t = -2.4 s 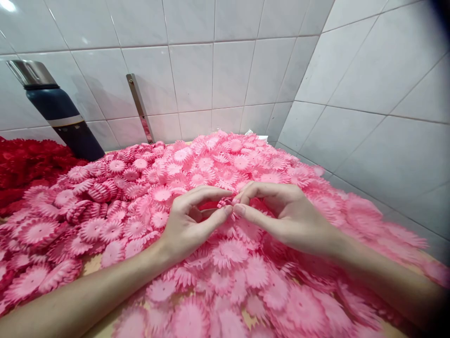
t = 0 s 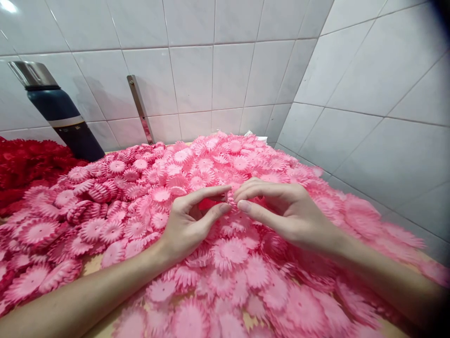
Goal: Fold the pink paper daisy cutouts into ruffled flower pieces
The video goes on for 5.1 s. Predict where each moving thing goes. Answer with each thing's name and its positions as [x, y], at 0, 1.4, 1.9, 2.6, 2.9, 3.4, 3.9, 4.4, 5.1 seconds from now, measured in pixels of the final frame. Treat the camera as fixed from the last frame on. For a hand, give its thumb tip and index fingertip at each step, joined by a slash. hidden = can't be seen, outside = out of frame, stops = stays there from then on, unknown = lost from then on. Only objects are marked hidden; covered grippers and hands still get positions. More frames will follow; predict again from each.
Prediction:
stack of pink paper daisy cutouts: [231, 198] [232, 203] [229, 199] [228, 200] [234, 210] [231, 180] [191, 147] [193, 183] [174, 192]
left hand: [228, 207]/[233, 189] [235, 219]/[234, 192] [232, 212]/[231, 193] [234, 211]/[231, 194] [236, 222]/[240, 201] [230, 191]/[232, 163] [194, 154]/[190, 139] [192, 187]/[189, 181] [177, 204]/[172, 189]
right hand: [239, 205]/[233, 210] [237, 202]/[234, 212] [237, 205]/[233, 213] [237, 203]/[236, 213] [245, 185]/[241, 191] [215, 103]/[215, 122] [201, 127]/[211, 148] [199, 161]/[213, 178] [183, 194]/[182, 195]

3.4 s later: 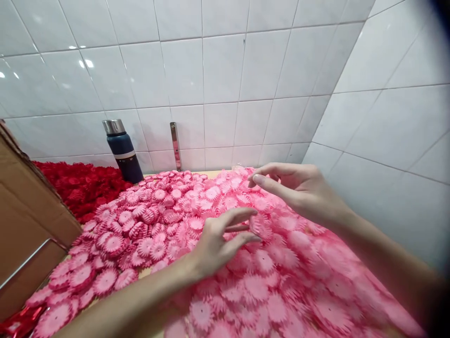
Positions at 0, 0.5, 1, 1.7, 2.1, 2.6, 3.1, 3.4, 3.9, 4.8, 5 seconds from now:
stack of pink paper daisy cutouts: [259, 226] [228, 194] [228, 223] [212, 226] [212, 229] [212, 228] [213, 230] [214, 231] [213, 233] [213, 228] [213, 229]
left hand: [259, 236]/[259, 213] [230, 201]/[226, 187] [228, 226]/[226, 220] [213, 235]/[208, 221] [215, 233]/[210, 223] [216, 234]/[210, 221] [215, 236]/[215, 223] [216, 234]/[216, 224] [213, 230]/[219, 226] [216, 236]/[211, 221] [217, 236]/[213, 221]
right hand: [252, 181]/[250, 187] [237, 184]/[243, 197] [236, 210]/[246, 223] [221, 230]/[220, 231] [224, 235]/[220, 236] [220, 232]/[220, 232] [220, 234]/[220, 228] [221, 236]/[220, 229] [221, 238]/[219, 233] [219, 233]/[221, 223] [218, 235]/[221, 225]

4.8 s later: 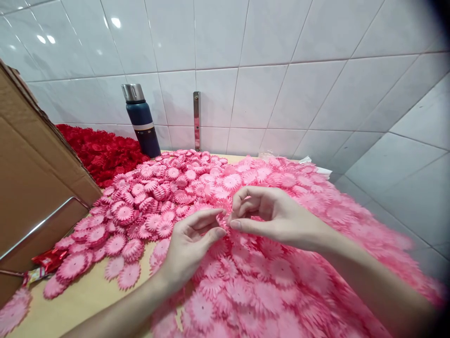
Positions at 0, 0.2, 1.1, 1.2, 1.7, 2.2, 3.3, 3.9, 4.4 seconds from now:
stack of pink paper daisy cutouts: [224, 221] [225, 222] [228, 227] [228, 226] [223, 223] [216, 218] [225, 222] [228, 223] [224, 235]
left hand: [227, 229]/[224, 212] [228, 230]/[226, 212] [229, 228]/[227, 214] [228, 228]/[228, 211] [226, 227]/[226, 208] [216, 217]/[217, 206] [226, 226]/[222, 215] stops
right hand: [231, 229]/[235, 218] [229, 231]/[236, 220] [239, 223]/[240, 220] [240, 223]/[241, 219] [227, 227]/[231, 223] [257, 197]/[267, 196] [235, 226]/[232, 230] [251, 203]/[248, 213] [239, 227]/[242, 226]

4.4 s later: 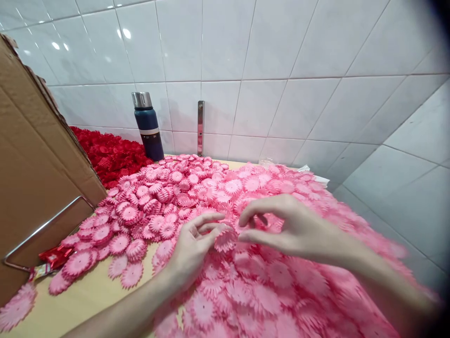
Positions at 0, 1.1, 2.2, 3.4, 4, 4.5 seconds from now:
stack of pink paper daisy cutouts: [226, 238] [225, 225] [223, 232] [228, 226] stops
left hand: [229, 229]/[226, 218] [225, 225]/[222, 216] [225, 227]/[218, 220] [229, 227]/[222, 219] [232, 239]/[227, 222] [235, 242]/[231, 224]
right hand: [241, 230]/[243, 229] [233, 231]/[231, 229] [264, 206]/[263, 209] [233, 239]/[226, 232] [234, 233]/[246, 248] [231, 234]/[238, 250]

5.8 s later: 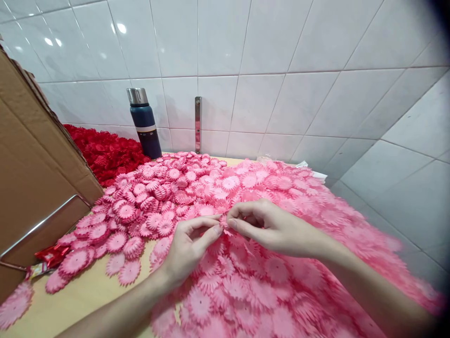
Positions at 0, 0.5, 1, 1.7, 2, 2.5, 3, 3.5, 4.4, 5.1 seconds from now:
stack of pink paper daisy cutouts: [224, 223] [225, 225] [223, 223] [227, 223] [222, 223] [228, 231] [230, 234] [232, 233] [223, 229] [229, 235]
left hand: [224, 228]/[230, 233] [219, 227]/[223, 235] [224, 230]/[228, 237] [221, 228]/[225, 234] [216, 227]/[217, 236] [228, 233]/[231, 240] [232, 236]/[232, 248] [234, 238]/[234, 247] [216, 231]/[215, 245] [225, 240]/[222, 257]
right hand: [227, 225]/[234, 238] [232, 221]/[238, 232] [226, 227]/[232, 238] [249, 209]/[254, 218] [251, 199]/[254, 207] [233, 240]/[235, 241] [233, 247]/[237, 252] [235, 240]/[238, 249] [257, 201]/[260, 212] [237, 227]/[245, 235]

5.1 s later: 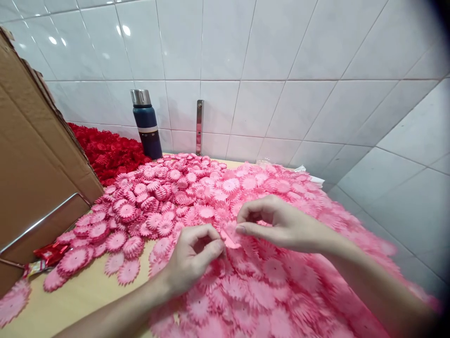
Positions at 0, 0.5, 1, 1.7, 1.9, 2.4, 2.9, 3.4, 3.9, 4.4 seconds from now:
stack of pink paper daisy cutouts: [229, 236] [229, 235] [232, 239] [231, 244] [232, 245] [233, 243] [235, 243] [234, 243] [235, 247] [235, 248]
left hand: [226, 241]/[222, 257] [221, 241]/[219, 257] [230, 243]/[231, 258] [234, 247]/[230, 265] stops
right hand: [237, 228]/[245, 236] [265, 186]/[295, 204] [236, 254]/[237, 259] [234, 260]/[238, 265] [234, 259]/[241, 265] [239, 263]/[240, 257] [240, 264]/[242, 258] [240, 262]/[241, 260] stops

